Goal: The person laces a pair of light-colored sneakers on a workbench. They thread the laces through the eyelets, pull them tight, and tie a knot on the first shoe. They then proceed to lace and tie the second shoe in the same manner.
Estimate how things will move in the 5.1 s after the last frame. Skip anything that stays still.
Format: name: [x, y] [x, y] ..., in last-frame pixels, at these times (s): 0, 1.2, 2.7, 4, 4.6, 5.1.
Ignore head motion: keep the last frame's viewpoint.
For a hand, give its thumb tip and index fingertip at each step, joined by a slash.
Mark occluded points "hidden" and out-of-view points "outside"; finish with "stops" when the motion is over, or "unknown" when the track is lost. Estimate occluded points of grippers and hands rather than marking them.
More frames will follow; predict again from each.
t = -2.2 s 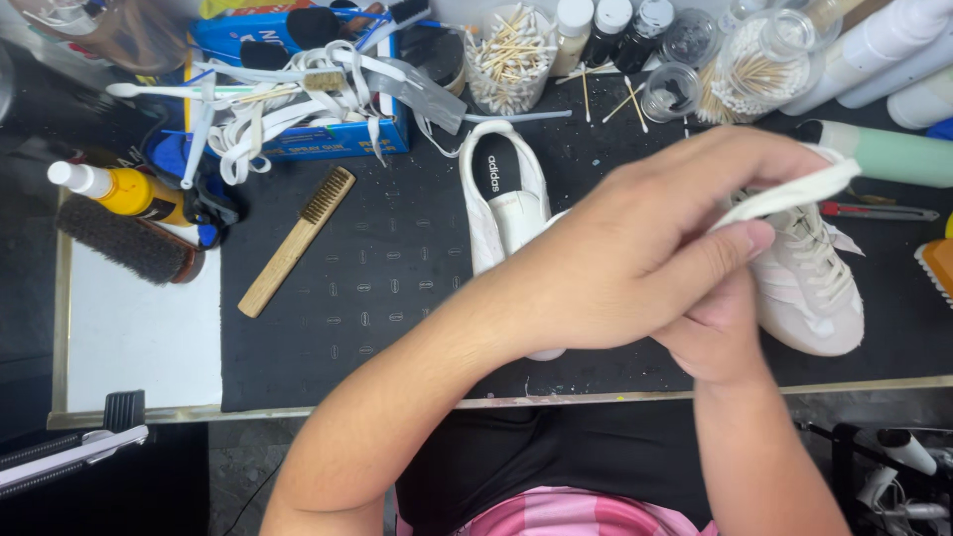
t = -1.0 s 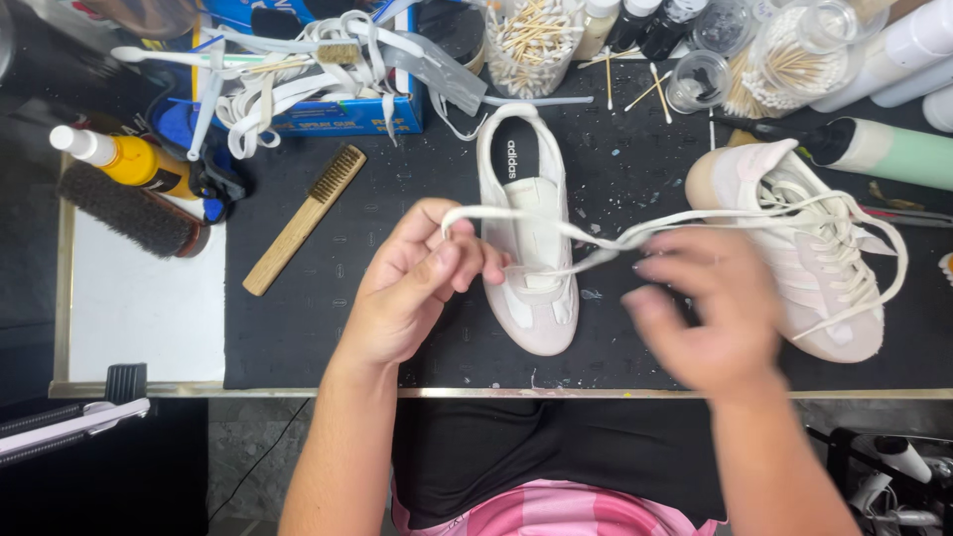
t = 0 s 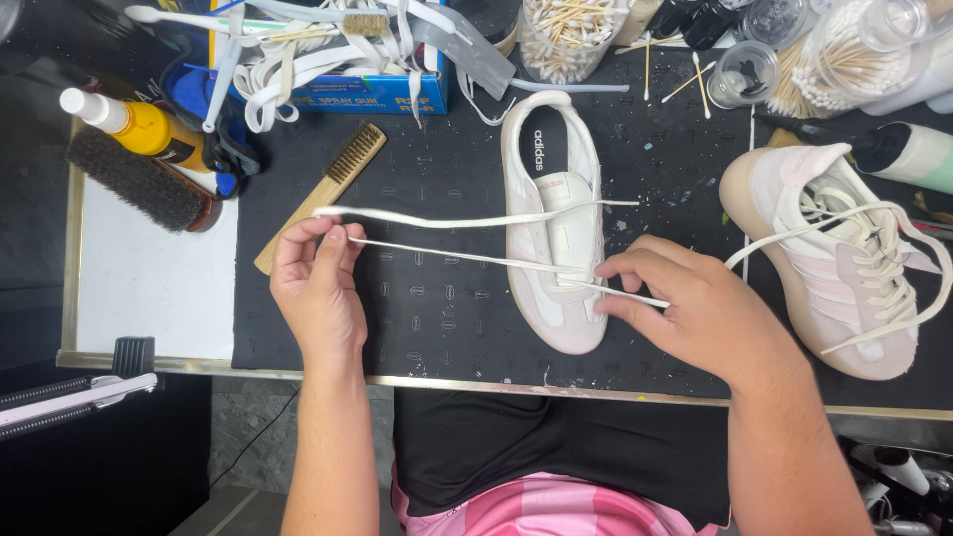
white shoelace: [462, 256] [581, 276] [593, 295] stops
left hand: [340, 228]/[328, 218] [540, 297]/[550, 277] [579, 284]/[573, 269] [589, 275]/[569, 246] [587, 280]/[575, 269] [586, 279]/[578, 236]
right hand: [608, 303]/[607, 277] [597, 274]/[614, 280] [612, 314]/[622, 318] [597, 310]/[612, 307] [599, 301]/[616, 302] [600, 299]/[616, 300]

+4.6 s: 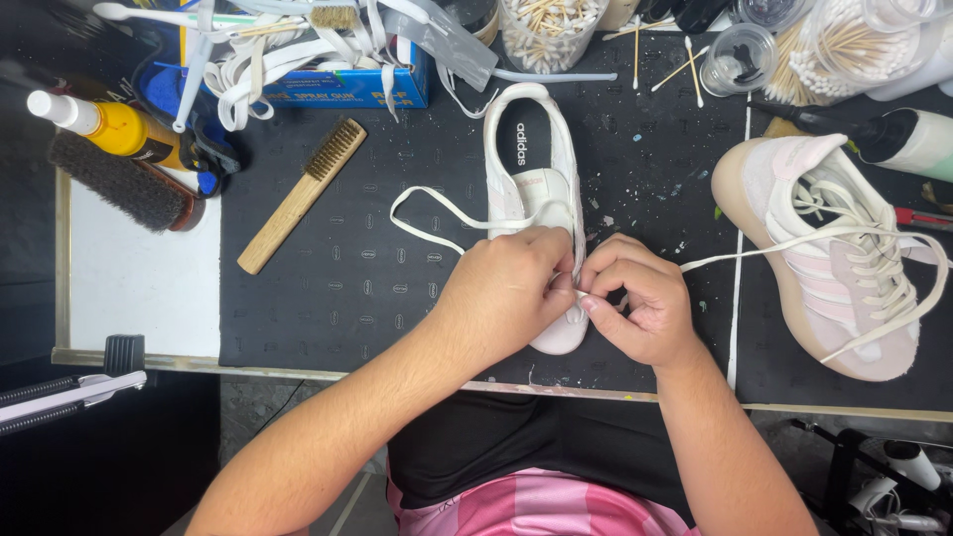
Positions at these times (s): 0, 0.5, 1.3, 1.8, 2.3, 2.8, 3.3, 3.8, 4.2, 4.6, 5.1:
white adidas sneaker: [539, 211] [533, 205] [523, 229] [538, 227] [527, 223] [540, 215] stops
white shoelace: [578, 293] [584, 295] [506, 290] [530, 295] [520, 291] [537, 278] [529, 290] [519, 274] [531, 278] [556, 274] [592, 265]
left hand: [569, 280]/[556, 269] [570, 279]/[561, 234] [404, 285]/[400, 267] [529, 229]/[514, 196] [439, 236]/[438, 223] [502, 272]/[498, 260] [505, 274]/[492, 280] [510, 271]/[516, 208] [523, 279]/[529, 239] [515, 257]/[523, 241] [505, 241]/[516, 234]
right hand: [583, 301]/[599, 302] [584, 298]/[600, 300] [583, 275]/[593, 278] [560, 249]/[565, 233] [558, 220]/[574, 209] [558, 234]/[553, 220] [532, 268]/[529, 251] [534, 270]/[530, 254] [544, 272]/[545, 263] [708, 195]/[716, 201] [849, 229]/[851, 220]

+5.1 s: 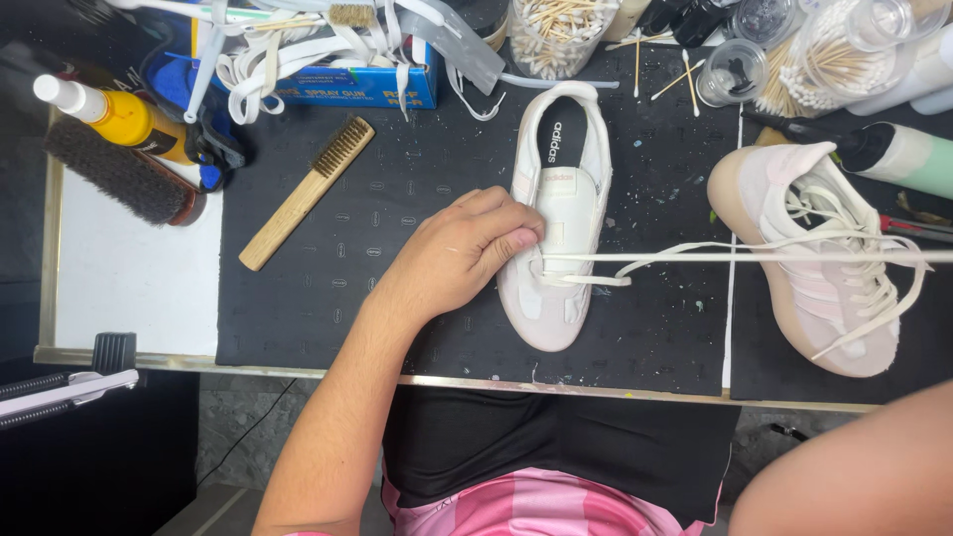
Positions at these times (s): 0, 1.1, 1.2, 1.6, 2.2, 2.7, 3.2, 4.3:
white adidas sneaker: [560, 217] [564, 216] [565, 212] [567, 213] [567, 212] [575, 209] stops
white shoelace: [603, 265] [584, 266] [584, 265] [593, 264] [614, 259] [613, 257] [633, 249] [590, 272]
left hand: [531, 235]/[538, 229] [541, 283]/[544, 264] [542, 279]/[546, 261] [581, 294]/[574, 242] [581, 301]/[565, 237] [566, 279]/[575, 236] [565, 221]/[577, 184] [529, 261]/[535, 241]
right hand: [849, 234]/[852, 225] [628, 238]/[636, 243] [642, 230]/[647, 237] [648, 228]/[647, 238] [738, 230]/[737, 237] [705, 228]/[703, 231] [700, 257]/[710, 234] [813, 287]/[815, 269]

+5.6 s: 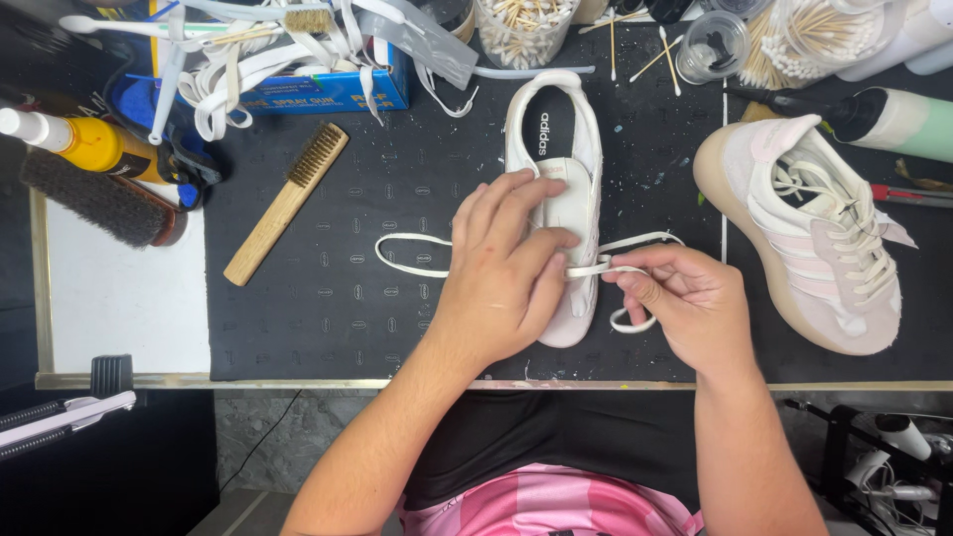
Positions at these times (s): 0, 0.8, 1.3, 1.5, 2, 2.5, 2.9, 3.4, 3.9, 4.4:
white shoelace: [584, 270] [589, 271] [583, 271] [579, 274] [507, 242] [504, 249] [528, 260] [567, 271] [547, 268] [536, 259]
left hand: [556, 266]/[567, 243] [567, 268]/[575, 250] [570, 263]/[567, 251] [569, 252]/[570, 232] [100, 201]/[102, 206] [10, 295]/outside [379, 246]/[369, 211] [570, 246]/[570, 211] [571, 203]/[568, 177] [568, 170]/[562, 138]
right hand: [627, 278]/[623, 259] [612, 263]/[610, 253] [587, 265]/[597, 257] [589, 263]/[582, 227] [612, 251]/[594, 230] [599, 245]/[590, 227] [586, 279]/[578, 263] [596, 260]/[601, 260] [583, 263]/[592, 260] [560, 277]/[559, 249]

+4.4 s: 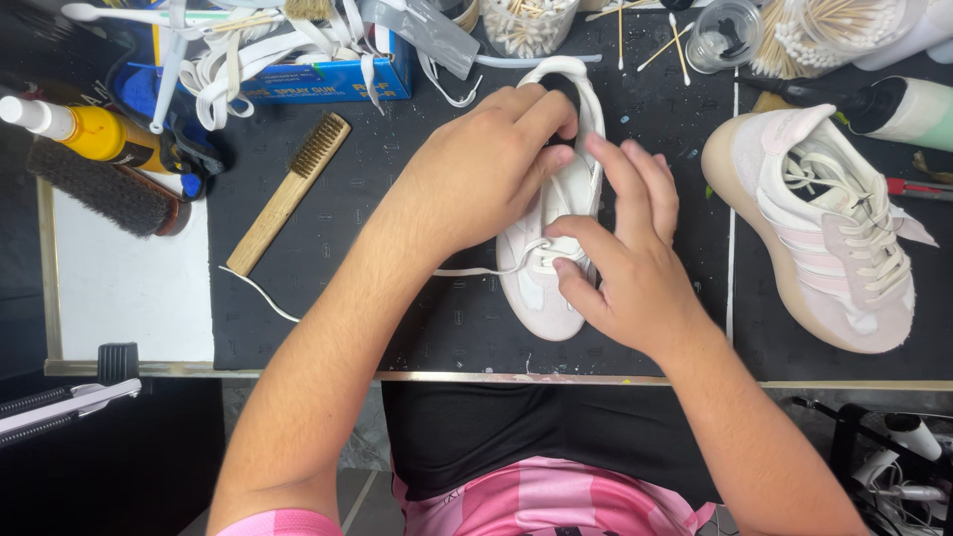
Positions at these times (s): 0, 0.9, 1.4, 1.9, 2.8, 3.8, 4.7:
white adidas sneaker: [557, 205] [531, 203] [531, 202] [535, 203] [548, 204] [555, 202] [547, 205]
white shoelace: [536, 250] [517, 265] [520, 263] [532, 256] [552, 258] [530, 202] [559, 250]
left hand: [569, 160]/[563, 126] [540, 296]/[501, 242] [545, 297]/[508, 243] [555, 301]/[514, 249] [540, 222]/[524, 173] [508, 149]/[479, 151] [334, 224]/[312, 194]
right hand: [561, 269]/[560, 240] [547, 267]/[556, 250] [548, 269]/[555, 250] [571, 265]/[563, 252] [592, 257]/[589, 192] [541, 279]/[534, 253] outside/[906, 273]

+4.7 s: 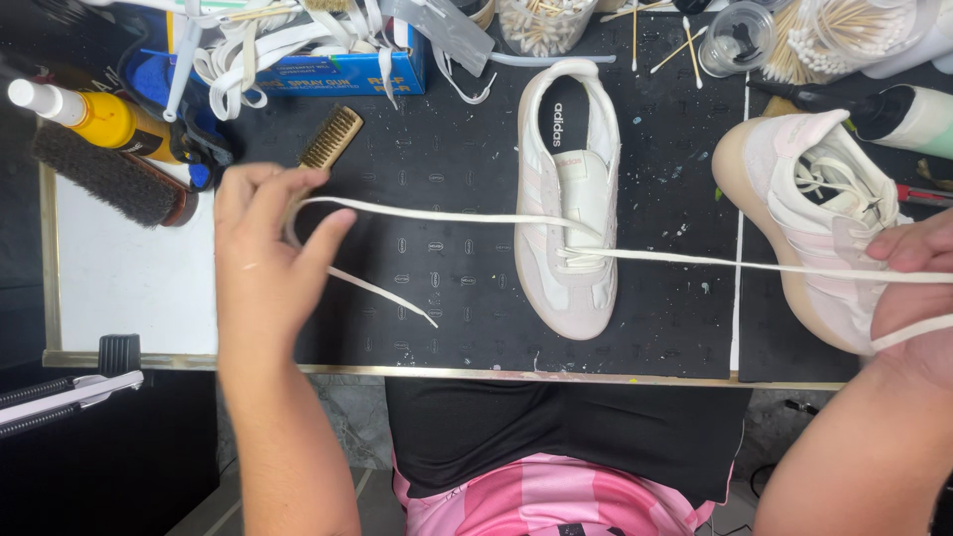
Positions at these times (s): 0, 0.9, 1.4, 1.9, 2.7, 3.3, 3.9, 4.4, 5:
white shoelace: [573, 247] [604, 254] [603, 256] [578, 247] [540, 261] [554, 252] [550, 252] [551, 257] [549, 249]
left hand: [352, 213]/[332, 182] [585, 249]/[582, 238] [592, 251]/[575, 238] [487, 211]/[469, 190] [399, 246]/[403, 213] [530, 250]/[509, 214] [537, 265]/[526, 228] [534, 253]/[534, 208] [532, 248]/[541, 199]
right hand: outside/[915, 280] [608, 263]/[624, 243] [602, 267]/[618, 249] [605, 265]/[619, 240] [569, 261]/[577, 249] [574, 241]/[571, 231] [569, 242]/[568, 229] [577, 263]/[580, 253] [559, 240]/[570, 234]

